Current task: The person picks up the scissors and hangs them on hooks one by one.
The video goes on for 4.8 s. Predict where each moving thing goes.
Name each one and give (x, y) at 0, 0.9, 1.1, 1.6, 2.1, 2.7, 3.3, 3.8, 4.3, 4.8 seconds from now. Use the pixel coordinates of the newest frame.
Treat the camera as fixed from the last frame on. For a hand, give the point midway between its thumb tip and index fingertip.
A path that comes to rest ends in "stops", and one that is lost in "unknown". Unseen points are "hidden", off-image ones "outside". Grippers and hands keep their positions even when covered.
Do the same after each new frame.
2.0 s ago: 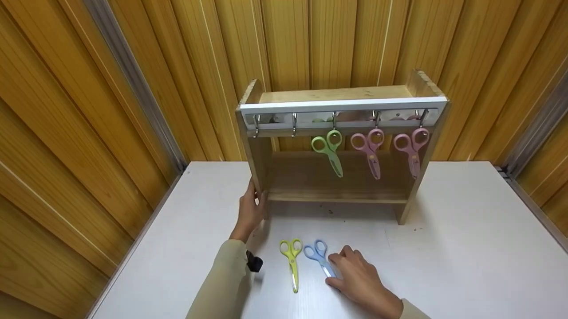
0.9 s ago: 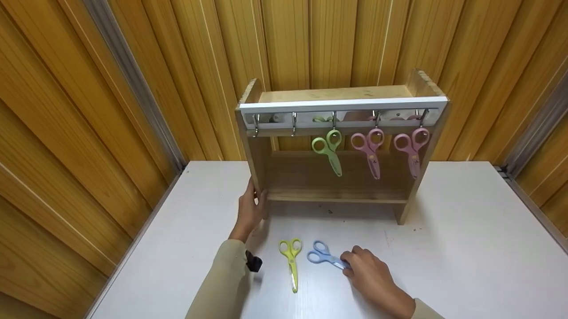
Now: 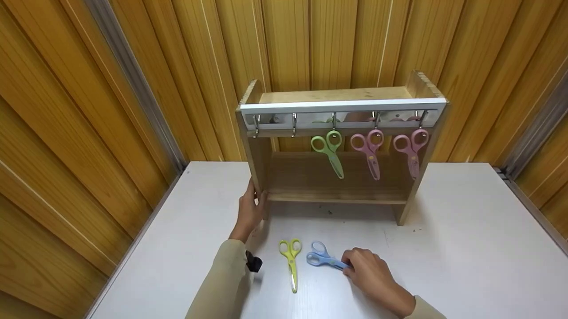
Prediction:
blue scissors: (328, 260) (322, 219) (317, 205) (305, 180) (296, 157) stops
right hand: (348, 273) (346, 230) (341, 215) (326, 192) (311, 177) (307, 176) stops

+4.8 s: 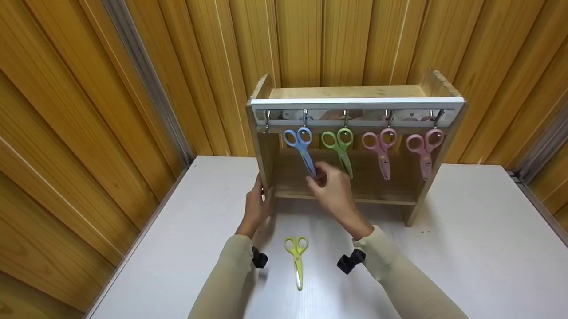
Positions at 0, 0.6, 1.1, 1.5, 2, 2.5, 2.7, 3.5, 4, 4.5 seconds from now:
right hand: (314, 177) (317, 175) (318, 199) (309, 228) (298, 253) (296, 266) (297, 269) (309, 271) (324, 266) (325, 266)

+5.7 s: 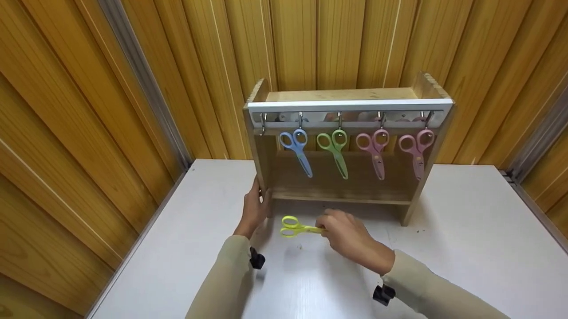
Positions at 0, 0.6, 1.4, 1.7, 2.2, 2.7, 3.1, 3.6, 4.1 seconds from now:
yellow scissors: (303, 229) (280, 187) (267, 152) stops
right hand: (325, 236) (300, 197) (280, 170) (280, 170) (282, 174) stops

